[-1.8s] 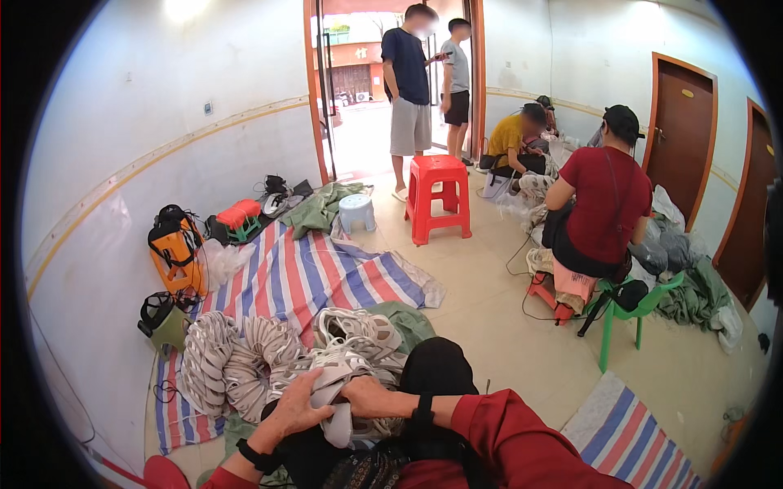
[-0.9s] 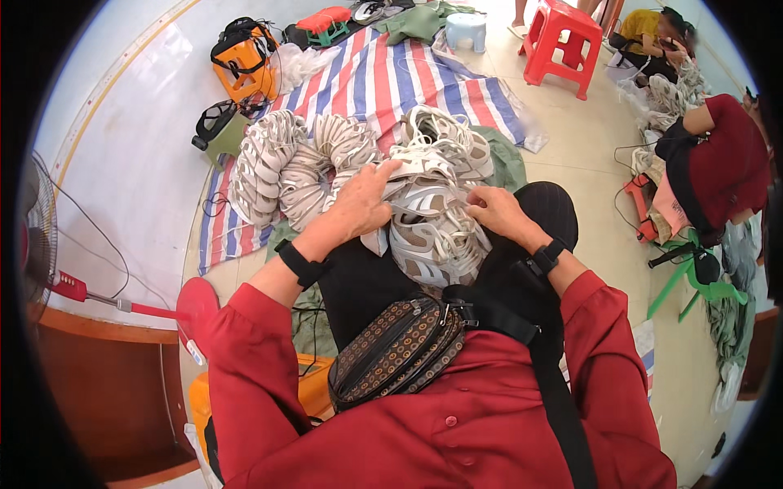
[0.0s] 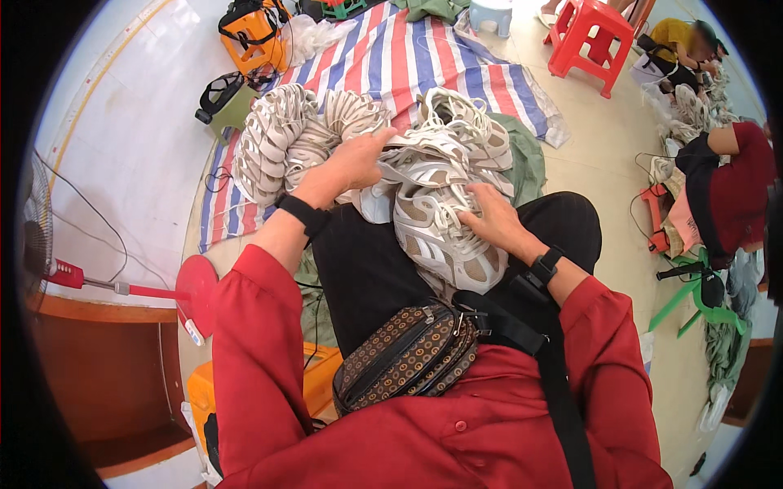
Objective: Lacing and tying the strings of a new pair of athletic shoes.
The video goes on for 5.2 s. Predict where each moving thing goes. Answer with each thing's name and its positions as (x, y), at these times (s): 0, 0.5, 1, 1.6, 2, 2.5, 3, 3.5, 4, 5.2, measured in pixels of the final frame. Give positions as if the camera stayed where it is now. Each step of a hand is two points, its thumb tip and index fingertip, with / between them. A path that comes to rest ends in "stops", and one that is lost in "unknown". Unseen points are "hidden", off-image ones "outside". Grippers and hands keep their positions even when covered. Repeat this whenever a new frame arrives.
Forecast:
white and beige laced sneaker upper: (448, 235) (443, 241) (451, 242) (453, 237) (450, 234) (450, 232) (459, 234) (449, 232) (450, 231) (456, 253)
left hand: (370, 166)/(394, 129) (386, 172)/(398, 136) (406, 184)/(411, 138) (400, 191)/(405, 142) (392, 190)/(398, 141) (393, 191)/(403, 145) (432, 230)/(429, 241) (419, 188)/(419, 196) (420, 202)/(421, 207) (423, 188)/(423, 188)
right hand: (463, 213)/(469, 193) (442, 207)/(449, 202) (465, 207)/(463, 205) (443, 291)/(432, 278) (425, 269)/(414, 254) (431, 267)/(418, 243) (421, 275)/(418, 260) (489, 299)/(470, 256) (487, 235)/(484, 224) (496, 260)/(492, 259)

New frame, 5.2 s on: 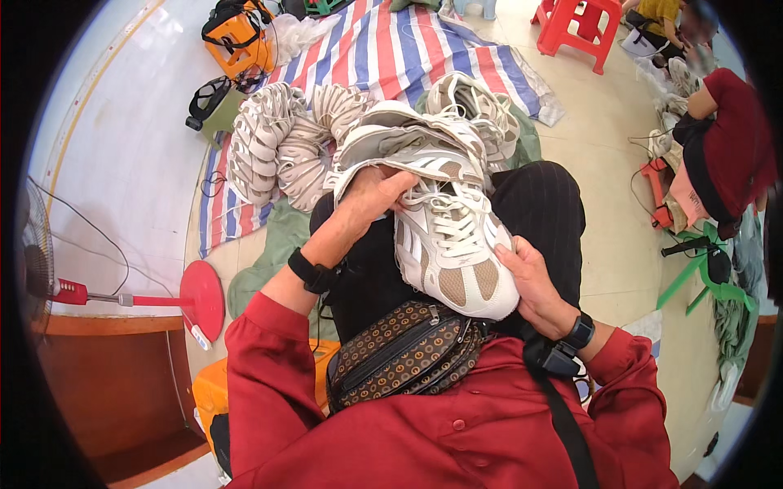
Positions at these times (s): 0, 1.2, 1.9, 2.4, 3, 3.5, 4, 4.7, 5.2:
white and beige laced sneaker upper: (455, 242) (460, 237) (453, 224) (449, 224) (450, 227) (458, 230) stops
left hand: (416, 177)/(417, 176) (452, 222)/(454, 221) (406, 261)/(405, 258) (392, 229)/(395, 232) (431, 269)/(454, 238) (449, 268)/(468, 243) (434, 245)/(443, 221) (446, 206)/(442, 220) (431, 219)/(439, 237)
right hand: (497, 246)/(492, 245) (486, 234)/(474, 237) (504, 227)/(487, 224) (508, 239)/(511, 250) (476, 200)/(454, 188) (509, 168)/(479, 158) (479, 224)/(484, 216) (463, 259)/(467, 251) (453, 194)/(467, 196)

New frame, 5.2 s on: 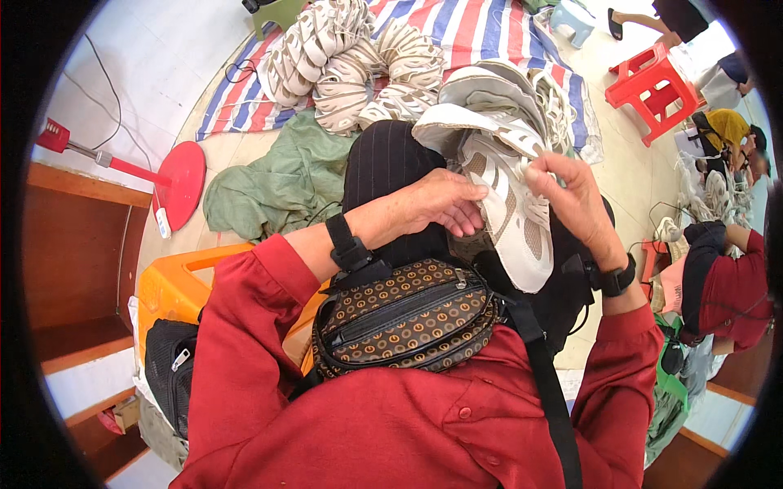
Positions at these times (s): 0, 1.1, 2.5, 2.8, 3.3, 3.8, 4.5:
white and beige laced sneaker upper: (514, 208) (490, 204) (492, 214) (499, 207) (500, 212) (497, 211) (485, 199)
left hand: (487, 189)/(482, 209) (456, 148)/(459, 144) (473, 164)/(490, 153) (461, 145)/(474, 142) (499, 146)/(493, 141) (508, 143)/(509, 151) (507, 115)/(498, 131)
right hand: (529, 175)/(536, 184) (529, 164)/(526, 154) (507, 164)/(493, 142) (534, 159)/(524, 151) (540, 165)/(534, 160) (529, 169)/(526, 154) (527, 164)/(538, 150)

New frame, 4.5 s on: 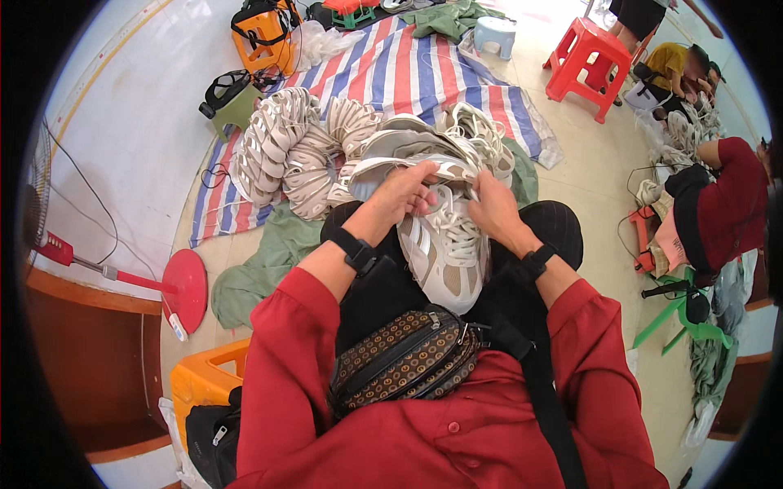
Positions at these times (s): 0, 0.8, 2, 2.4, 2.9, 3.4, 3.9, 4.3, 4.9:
white and beige laced sneaker upper: (445, 244) (445, 262) (433, 297) (437, 308) (425, 318) (427, 265) (432, 272) stops
bundle of white and beige sneaker uppers: (428, 149) (433, 169) (446, 190) (453, 200) (451, 217) (433, 155) (438, 162) (444, 166) (455, 171)
left hand: (437, 165)/(437, 181) (418, 175)/(426, 186) (376, 225)/(392, 239) (392, 258)/(402, 273) (373, 276)/(383, 292) (377, 177)/(389, 186) (431, 235)/(431, 233) (409, 189)/(430, 160) (438, 197)/(464, 169)
right hand: (474, 200)/(480, 183) (489, 243)/(497, 248) (479, 313)/(493, 313) (472, 321)/(483, 319) (458, 338)/(470, 331) (462, 240)/(470, 239) (467, 240)/(471, 239) stops

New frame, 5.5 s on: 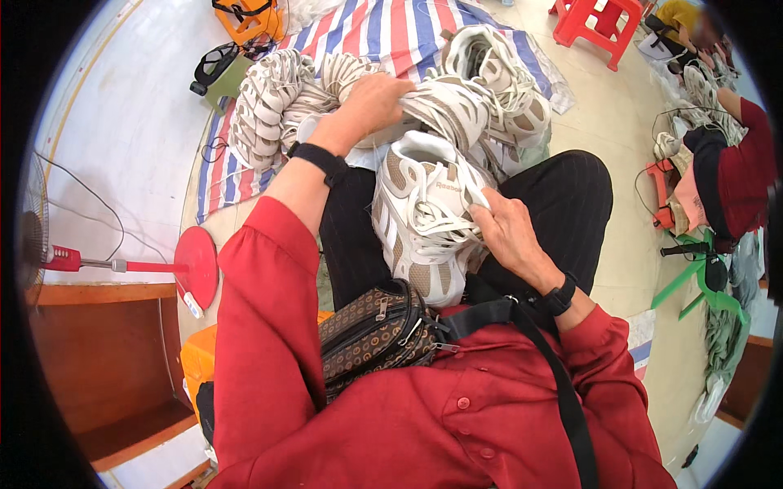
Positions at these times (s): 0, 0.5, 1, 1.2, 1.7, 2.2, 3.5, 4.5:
white and beige laced sneaker upper: (428, 218) (431, 228) (430, 233) (431, 229) (446, 232) (468, 212) (453, 243) (454, 228)
left hand: (395, 102)/(413, 91) (448, 153)/(447, 142) (469, 155)/(456, 150) (465, 145)/(467, 148) (438, 151)/(441, 156) (425, 152)/(433, 135) (463, 170)/(472, 167) (436, 173)/(436, 161)
right hand: (476, 208)/(481, 211) (472, 212)/(476, 211) (457, 213)/(466, 215) (458, 212)/(465, 210) (508, 213)/(501, 224) (523, 171)/(508, 176) (513, 172)/(524, 171) (486, 155)/(494, 156)

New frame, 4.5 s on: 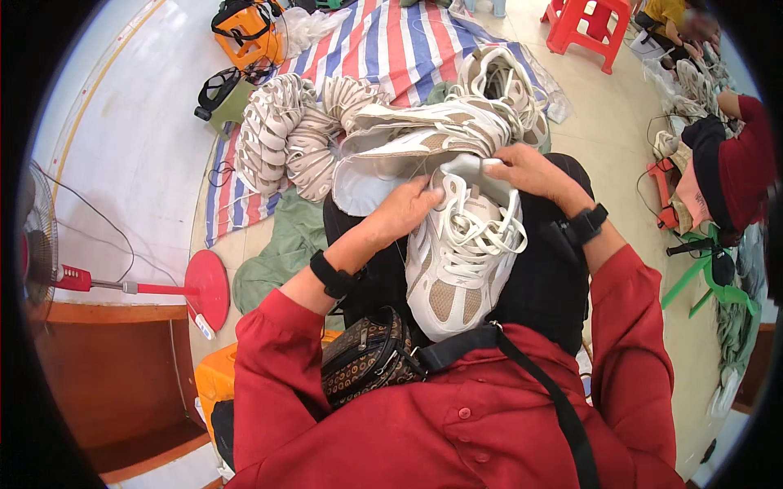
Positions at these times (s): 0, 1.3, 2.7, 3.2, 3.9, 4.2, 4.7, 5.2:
left hand: (442, 191)/(441, 179) (458, 199)/(457, 189) (452, 195)/(451, 191) (434, 183)/(449, 178) (436, 185)/(456, 180) (437, 190)/(451, 187) (443, 216)/(458, 215) (439, 251)/(449, 247)
right hand: (489, 171)/(497, 171) (508, 244)/(513, 238) (550, 400)/(546, 395) (501, 242)/(497, 222) (489, 270)/(490, 259) (473, 289)/(460, 261) (482, 298)/(452, 259) (480, 292)/(462, 282)

